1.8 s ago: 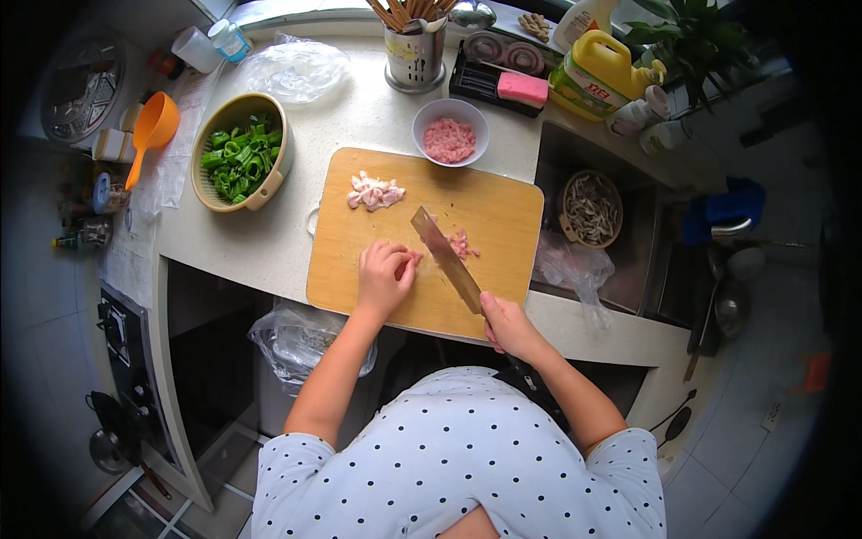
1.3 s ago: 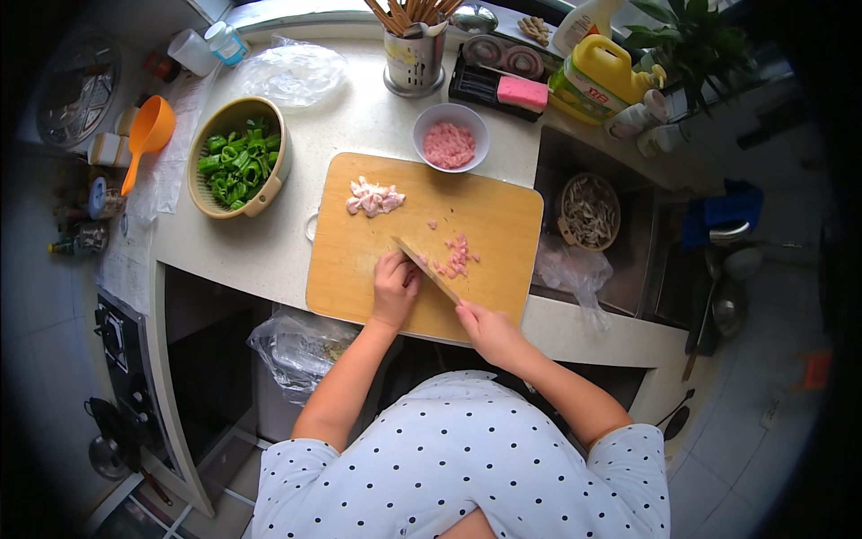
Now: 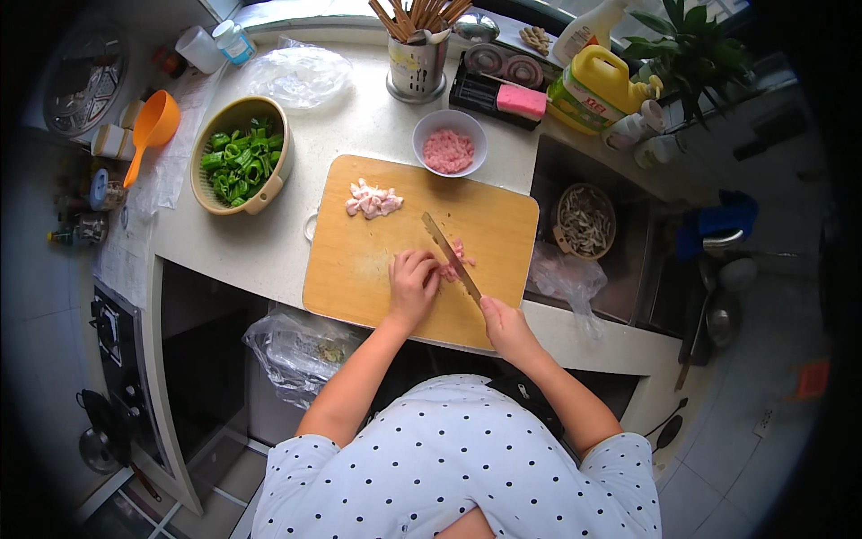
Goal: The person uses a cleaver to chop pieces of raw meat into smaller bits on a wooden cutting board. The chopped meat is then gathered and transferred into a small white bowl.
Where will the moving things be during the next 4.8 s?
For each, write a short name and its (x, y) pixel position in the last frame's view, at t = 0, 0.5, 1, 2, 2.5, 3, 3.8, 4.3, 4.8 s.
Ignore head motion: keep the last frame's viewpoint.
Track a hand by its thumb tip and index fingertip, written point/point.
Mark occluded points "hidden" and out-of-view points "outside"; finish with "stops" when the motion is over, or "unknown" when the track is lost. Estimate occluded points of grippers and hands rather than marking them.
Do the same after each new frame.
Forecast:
steel cleaver: (451, 256) (444, 272) (451, 257) (440, 259) (394, 258) (427, 283) (427, 288) (437, 258) (436, 261)
small strip of raw pink meat: (442, 271) (427, 266) (423, 266) (421, 271) hidden hidden hidden (421, 270) (419, 271)
left hand: (438, 270)/(434, 262) (428, 272)/(427, 267) (419, 279)/(416, 269) (420, 281)/(420, 273) (416, 289)/(416, 275) (416, 290)/(416, 279) (413, 293)/(415, 282) (417, 279)/(416, 268) (414, 282)/(413, 272)
right hand: (483, 300)/(477, 302) (475, 313)/(471, 319) (478, 297)/(474, 301) (468, 299)/(465, 300) (429, 293)/(433, 294) (464, 319)/(463, 316) (459, 323)/(459, 327) (466, 298)/(465, 309) (469, 304)/(466, 313)

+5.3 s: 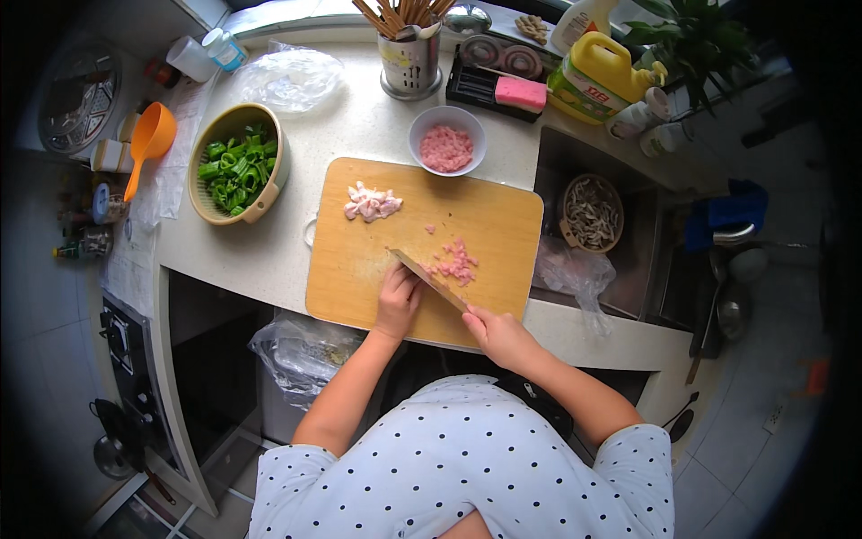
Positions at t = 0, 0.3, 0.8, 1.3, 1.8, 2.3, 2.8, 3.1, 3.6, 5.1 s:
steel cleaver: (428, 279) (417, 261) (436, 277) (391, 256) (449, 252) (437, 282) (399, 258) (438, 255) (444, 246) (453, 244)
left hand: (419, 284)/(420, 272) (421, 283)/(421, 274) (421, 288)/(422, 279) (421, 288)/(421, 274) (428, 273)/(426, 267) (420, 278)/(420, 272) (420, 279)/(422, 267) (426, 276)/(425, 271) (443, 274)/(436, 264) (425, 266)/(420, 260)
right hand: (465, 317)/(467, 315) (448, 290)/(449, 297) (474, 314)/(473, 308) (425, 292)/(432, 288) (485, 287)/(476, 311) (472, 313)/(470, 315) (433, 293)/(441, 295) (471, 290)/(470, 302) (476, 279)/(469, 305) (489, 265)/(483, 305)

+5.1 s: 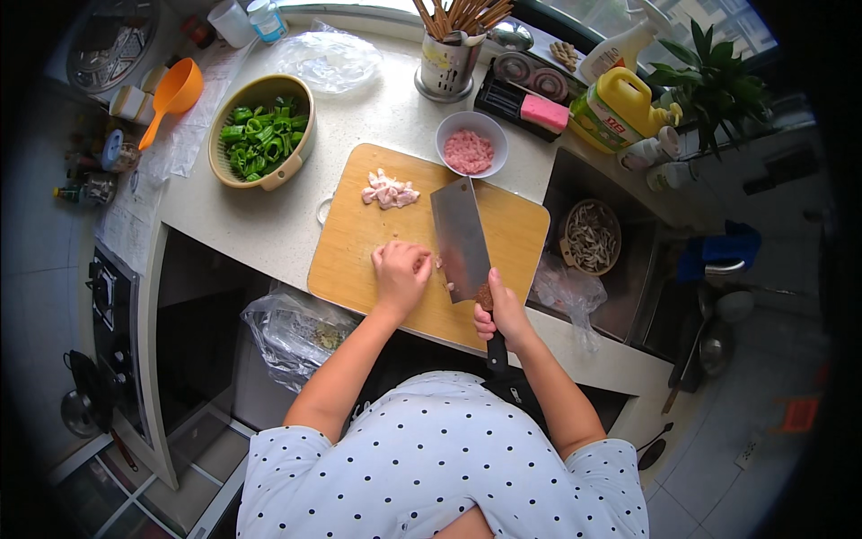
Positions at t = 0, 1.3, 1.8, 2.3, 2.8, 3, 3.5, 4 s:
steel cleaver: (462, 243) (437, 249) (447, 249) (448, 235) (438, 271) (434, 287) (449, 253) (440, 271)
left hand: (429, 261)/(425, 255) (424, 265)/(424, 261) (423, 253)/(422, 247) (425, 254)/(426, 248) (422, 279)/(419, 268) (417, 282)/(420, 267) (431, 264)/(430, 258) (428, 272)/(430, 255)
right hand: (494, 266)/(482, 304) (463, 286)/(460, 300) (470, 289)/(469, 303) (469, 271)/(463, 283) (469, 312)/(467, 315) (467, 326)/(469, 319) (475, 292)/(474, 298) (469, 310)/(470, 307)

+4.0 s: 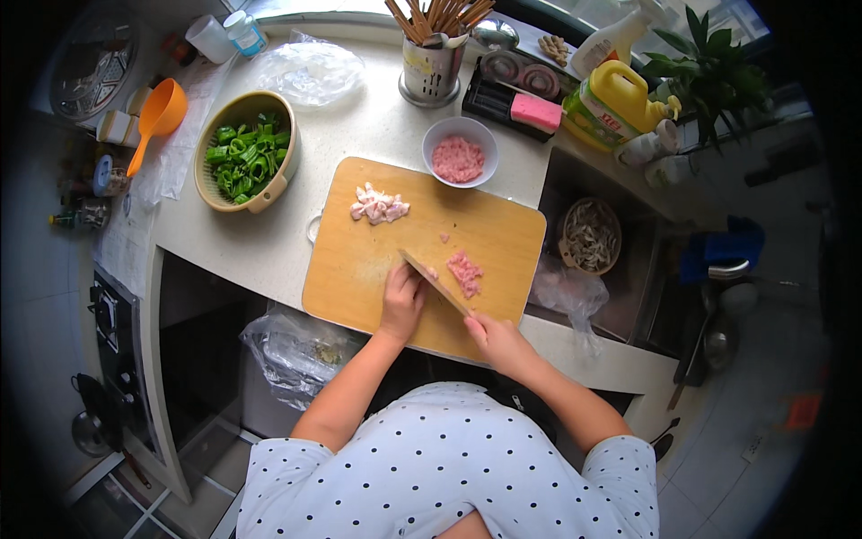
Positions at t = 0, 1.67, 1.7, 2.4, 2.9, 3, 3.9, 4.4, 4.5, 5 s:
steel cleaver: (435, 283) (437, 286) (437, 287) (432, 285) (454, 264) (448, 263) (445, 265) (402, 255) (433, 258) (440, 278)
right hand: (466, 323)/(468, 318) (473, 323)/(476, 324) (473, 323)/(477, 325) (463, 322)/(467, 319) (481, 304)/(481, 314) (481, 305)/(481, 315) (478, 307)/(476, 313) (439, 291)/(442, 295) (462, 293)/(462, 299) (477, 314)/(472, 314)

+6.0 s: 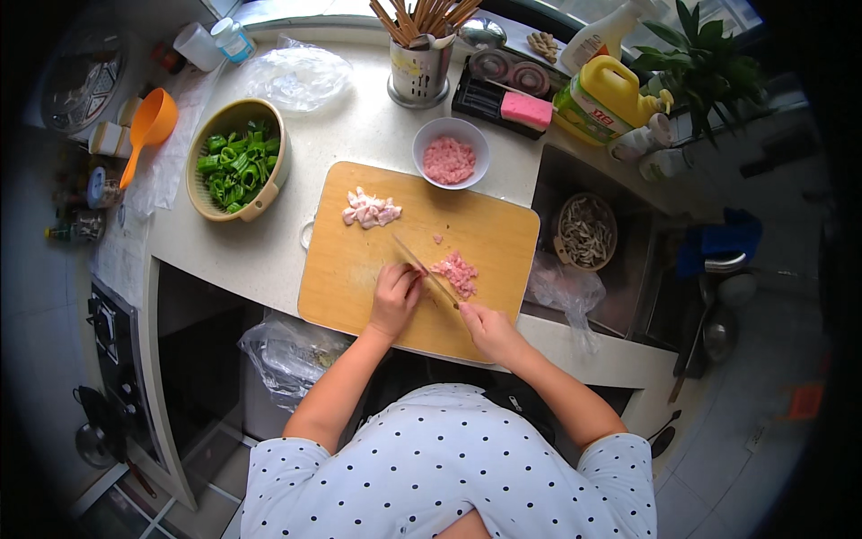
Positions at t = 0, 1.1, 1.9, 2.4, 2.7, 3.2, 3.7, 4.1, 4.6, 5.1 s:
steel cleaver: (426, 272) (424, 258) (429, 286) (446, 258) (436, 269) (404, 254) (441, 262) (444, 283) (442, 273) (437, 259)
right hand: (461, 308)/(458, 311) (456, 289)/(454, 291) (463, 323)/(462, 318) (474, 301)/(472, 309) (470, 312)/(467, 316) (435, 293)/(435, 295) (470, 304)/(467, 310) (473, 322)/(472, 323) (476, 311)/(473, 318) (465, 294)/(461, 297)

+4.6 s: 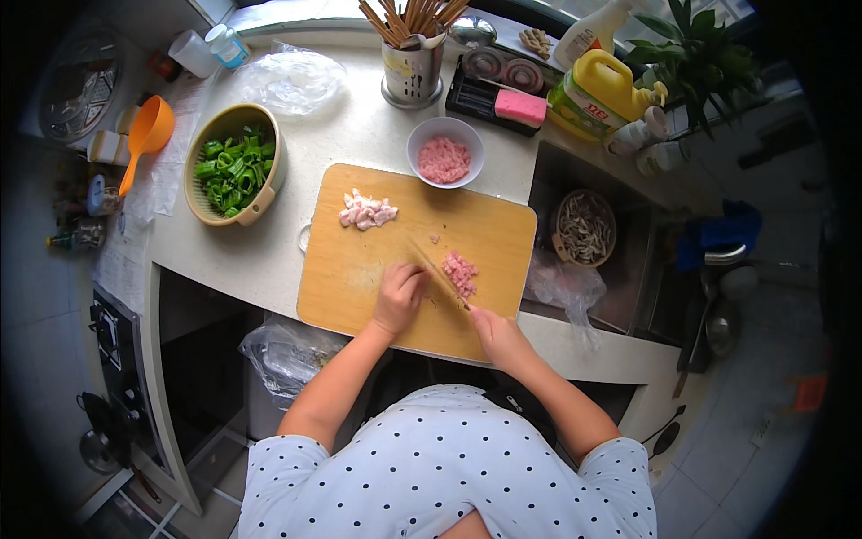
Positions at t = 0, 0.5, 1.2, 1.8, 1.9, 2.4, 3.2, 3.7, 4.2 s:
steel cleaver: (439, 274) (434, 260) (428, 263) (485, 255) (486, 255) (472, 264) (448, 280) (456, 266) (416, 258)
left hand: (422, 283)/(425, 276) (418, 284)/(421, 278) (417, 280)/(421, 274) (436, 275)/(455, 268) (433, 275)/(449, 262) (432, 275)/(445, 267) (434, 281)/(435, 270) stops
right hand: (474, 311)/(472, 318) (463, 294)/(459, 297) (461, 291)/(461, 307) (520, 294)/(506, 328) (520, 296)/(506, 329) (509, 301)/(490, 330) (475, 319)/(472, 326) (481, 307)/(475, 315) (443, 300)/(446, 301)

